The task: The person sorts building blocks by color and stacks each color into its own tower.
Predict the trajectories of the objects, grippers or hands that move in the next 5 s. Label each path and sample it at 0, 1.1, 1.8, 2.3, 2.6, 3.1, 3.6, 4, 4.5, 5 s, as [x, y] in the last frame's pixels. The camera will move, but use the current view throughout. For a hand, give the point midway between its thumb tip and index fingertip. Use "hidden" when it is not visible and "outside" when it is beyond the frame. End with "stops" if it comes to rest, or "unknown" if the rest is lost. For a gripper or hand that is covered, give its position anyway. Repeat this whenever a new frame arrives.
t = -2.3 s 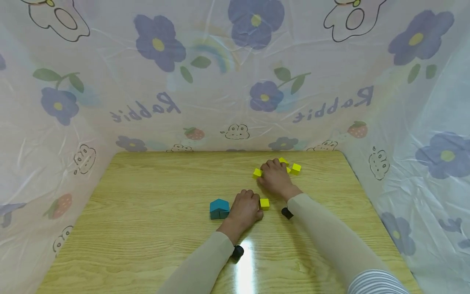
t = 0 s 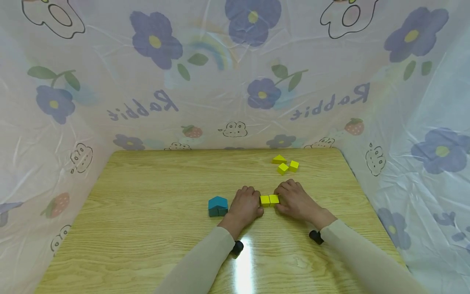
yellow cube: [283, 168] [283, 168] [282, 168] [278, 174] [278, 176] [277, 178] [272, 189] [266, 196] stops
right hand: [278, 202] [283, 184] [289, 172] [284, 174] [285, 175] [283, 179] [278, 190] [272, 197] stops

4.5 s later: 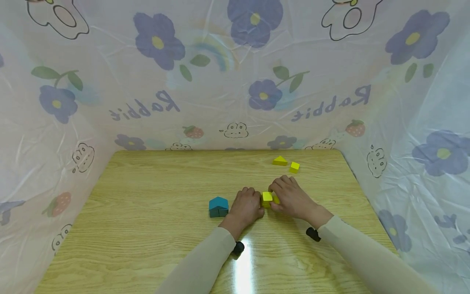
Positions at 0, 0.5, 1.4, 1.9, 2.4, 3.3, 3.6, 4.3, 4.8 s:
yellow cube: [295, 167] [295, 167] [295, 168] [294, 167] [293, 169] [292, 178] [290, 183] [281, 196] [276, 198]
right hand: [273, 198] [273, 199] [300, 167] [299, 167] [298, 170] [298, 178] [296, 184] [286, 197] [282, 198]

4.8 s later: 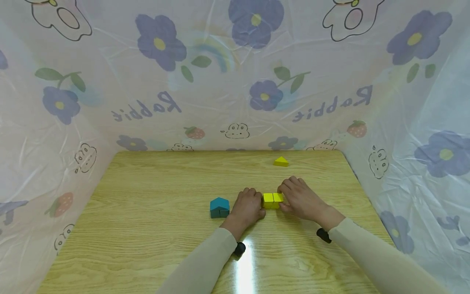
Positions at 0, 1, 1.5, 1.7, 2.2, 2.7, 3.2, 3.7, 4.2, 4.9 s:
yellow triangular block: [281, 162] [281, 162] [280, 161] [280, 161] [278, 164] [279, 167] [279, 169] [279, 170] [278, 171] [278, 181]
right hand: [283, 199] [289, 170] [286, 161] [286, 159] [284, 164] [285, 169] [287, 170] [287, 172] [288, 173] [286, 182]

